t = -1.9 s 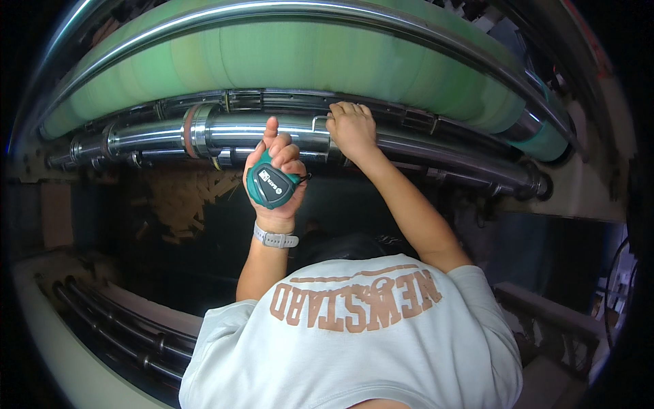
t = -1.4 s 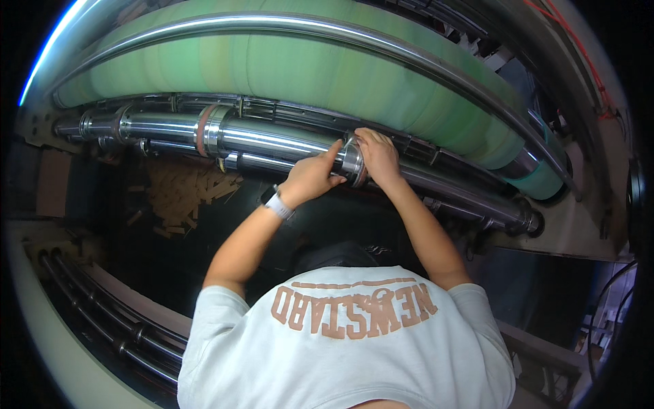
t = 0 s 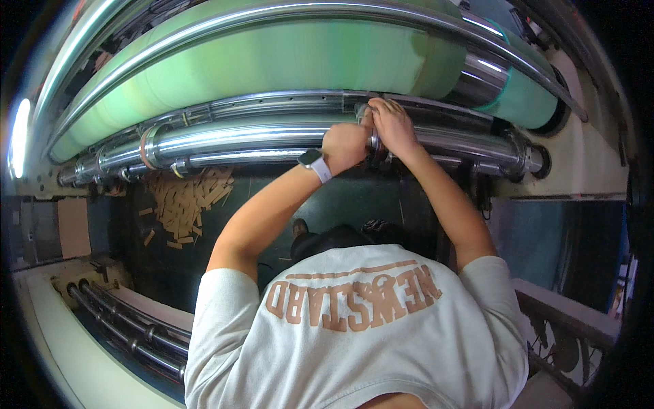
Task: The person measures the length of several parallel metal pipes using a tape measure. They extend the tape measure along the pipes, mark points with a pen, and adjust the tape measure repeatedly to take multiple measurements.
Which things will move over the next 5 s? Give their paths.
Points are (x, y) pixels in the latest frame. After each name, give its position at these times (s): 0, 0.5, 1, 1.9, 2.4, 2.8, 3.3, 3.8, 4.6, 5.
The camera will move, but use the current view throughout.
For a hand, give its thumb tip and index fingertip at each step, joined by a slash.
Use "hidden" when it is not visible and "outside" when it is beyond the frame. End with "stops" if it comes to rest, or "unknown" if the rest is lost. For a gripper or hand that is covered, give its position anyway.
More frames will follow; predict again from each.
green tape measure: hidden hidden hidden hidden hidden hidden (329, 210) (267, 254) (260, 241) (242, 240)
silver hex key: hidden hidden hidden hidden (385, 108) (382, 104) (393, 146) (388, 154) (389, 158) (363, 159)
steel collar with red band: (371, 133) (377, 128) (380, 128) (388, 129) (389, 128) (388, 130) (393, 133) stops
left hand: (363, 147)/(364, 113) (368, 152)/(372, 110) (375, 150)/(377, 106) (375, 150)/(374, 98) (377, 149)/(375, 102) (378, 149)/(376, 106) (350, 196)/(349, 177) (275, 242)/(268, 241) (268, 228)/(259, 225) (250, 230)/(243, 226)
right hand: (373, 112)/(373, 102) (385, 110)/(384, 103) (387, 105)/(388, 99) (400, 106)/(400, 97) (395, 115)/(396, 103) (391, 109)/(392, 100) (399, 144)/(403, 143) (399, 157)/(407, 150) (394, 164)/(390, 173) (398, 161)/(394, 166)

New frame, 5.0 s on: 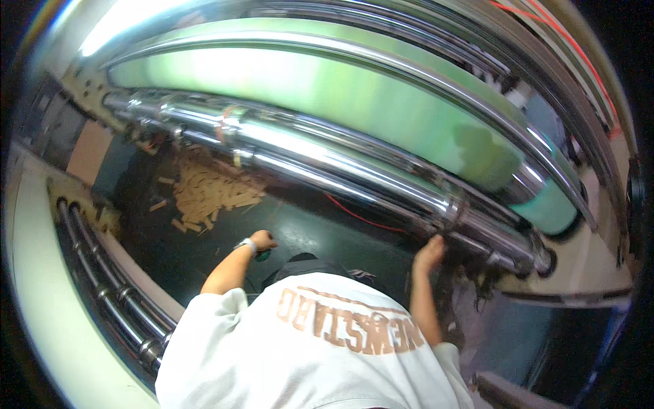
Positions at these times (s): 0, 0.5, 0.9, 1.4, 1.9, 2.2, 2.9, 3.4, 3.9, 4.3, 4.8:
green tape measure: (263, 253) (224, 258) (198, 253) (157, 223) (148, 206) (148, 196) (139, 208) (135, 210) (134, 210) (141, 207) (140, 205)
silver hex key: (410, 222) (383, 214) (293, 219) (190, 177) (192, 153) (200, 156) (198, 155) (202, 155) (205, 154) (192, 149) (197, 149)
left hand: (275, 247)/(269, 241) (233, 250)/(228, 248) (207, 244)/(205, 240) (164, 210)/(164, 207) (155, 193)/(158, 191) (157, 185)/(161, 184) (149, 199)/(151, 197) (144, 202)/(147, 199) (144, 201)/(146, 197) (149, 196)/(153, 191) (150, 195)/(155, 190)
right hand: (437, 234)/(429, 237) (381, 227)/(379, 232) (296, 228)/(294, 229) (194, 186)/(197, 185) (195, 162)/(197, 159) (203, 164)/(202, 160) (200, 162)/(199, 159) (200, 157)/(204, 158) (202, 157)/(207, 159) (193, 150)/(200, 151) (196, 150)/(205, 150)

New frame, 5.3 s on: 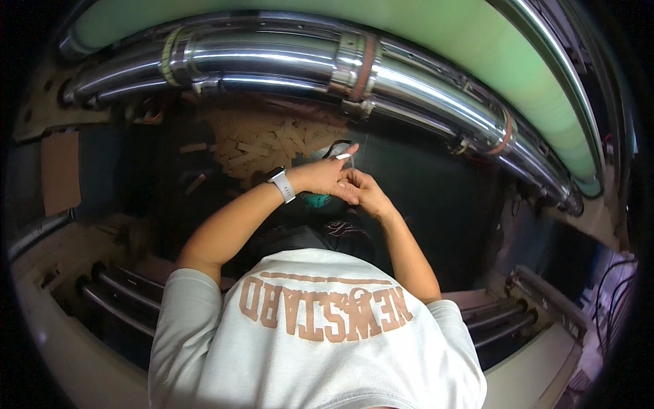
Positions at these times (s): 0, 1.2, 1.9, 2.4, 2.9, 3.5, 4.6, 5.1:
green tape measure: (318, 199) (328, 129) (329, 127) stops
silver hex key: (353, 164) (477, 153) (348, 130) (344, 124) (341, 123) stops
left hand: (353, 199)/(354, 140) (355, 112)/(346, 110) (351, 109)/(339, 101) (353, 109)/(341, 100) (348, 106)/(341, 105) (350, 108)/(341, 103) stops
right hand: (340, 181)/(336, 179) (472, 144)/(471, 149) (364, 117)/(344, 114) (360, 109)/(343, 107) stops

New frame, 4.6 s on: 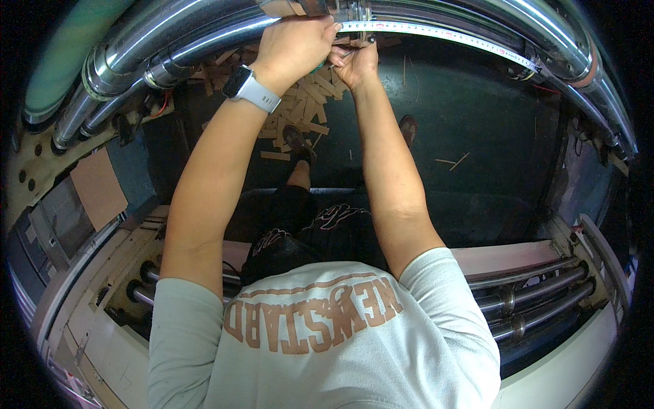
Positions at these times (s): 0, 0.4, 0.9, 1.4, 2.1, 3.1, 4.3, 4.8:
green tape measure: (320, 64) (324, 61) (323, 61) (320, 58) (213, 206) (233, 207) (213, 188) (252, 178)
silver hex key: (347, 48) (350, 48) (349, 47) (347, 47) (343, 48) (360, 50) outside outside
small steel blade collar: (358, 16) (364, 20) (364, 22) (360, 24) (342, 26) stops
left hand: (339, 29)/(329, 26) (340, 26)/(330, 22) (337, 25)/(328, 22) (338, 33)/(326, 31) (216, 177)/(206, 177) (234, 178)/(231, 183) (211, 157)/(216, 150) (262, 166)/(262, 130)
right hand: (369, 34)/(341, 32) (372, 33)/(343, 31) (374, 35)/(341, 32) (376, 45)/(351, 60) (358, 56)/(367, 54) (363, 55)/(366, 66) outside outside

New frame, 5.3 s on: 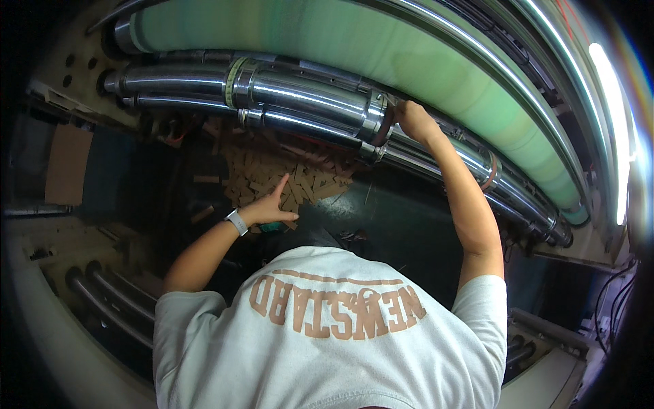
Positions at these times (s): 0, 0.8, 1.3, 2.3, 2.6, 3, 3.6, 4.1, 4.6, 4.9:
silver hex key: (393, 103) (382, 96) (387, 107) hidden hidden hidden hidden (390, 137) stops
steel collar with red band: (379, 119) (378, 117) (382, 121) (390, 134) (397, 133) (394, 135) (396, 134) (398, 123) stops
left hand: (293, 216)/(286, 172) (363, 125)/(371, 84) (364, 135)/(374, 94) (370, 143)/(375, 115) (377, 140)/(382, 111) (373, 140)/(384, 110) (373, 140)/(390, 103) (374, 140)/(395, 102) stops
right hand: (395, 112)/(396, 118) (394, 89)/(403, 101) (394, 106)/(402, 116) (389, 109)/(398, 113) (399, 99)/(408, 106) (397, 107)/(405, 116) (398, 106)/(405, 115) (407, 138)/(410, 143) (406, 143)/(406, 148) (403, 144)/(404, 149)

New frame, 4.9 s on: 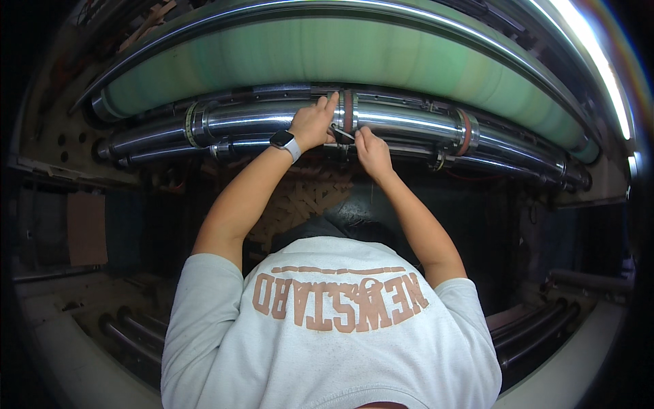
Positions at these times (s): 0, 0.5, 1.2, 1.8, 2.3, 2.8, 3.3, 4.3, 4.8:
green tape measure: hidden hidden (237, 226) (212, 232) (201, 216) (205, 201) (205, 202) hidden hidden
silver hex key: (343, 133) (340, 133) (227, 106) (217, 101) (235, 103) (244, 97) (230, 99) hidden hidden
steel collar with yellow-green band: (196, 124) (196, 124) (196, 124) (196, 124) (196, 124) (196, 124) (194, 124) (151, 134) (130, 142)
left hand: (330, 138)/(336, 94) (331, 136)/(334, 94) (254, 216)/(251, 193) (226, 222)/(221, 205) (211, 209)/(212, 196) (215, 198)/(218, 183) (216, 199)/(217, 185) (200, 216)/(198, 204) (181, 231)/(178, 221)
right hand: (357, 133)/(362, 138) (347, 139)/(352, 148) (234, 117)/(237, 116) (221, 105)/(229, 105) (240, 124)/(244, 120) (252, 107)/(256, 105) (228, 101)/(244, 104) (176, 132)/(190, 124) (151, 129)/(159, 123)

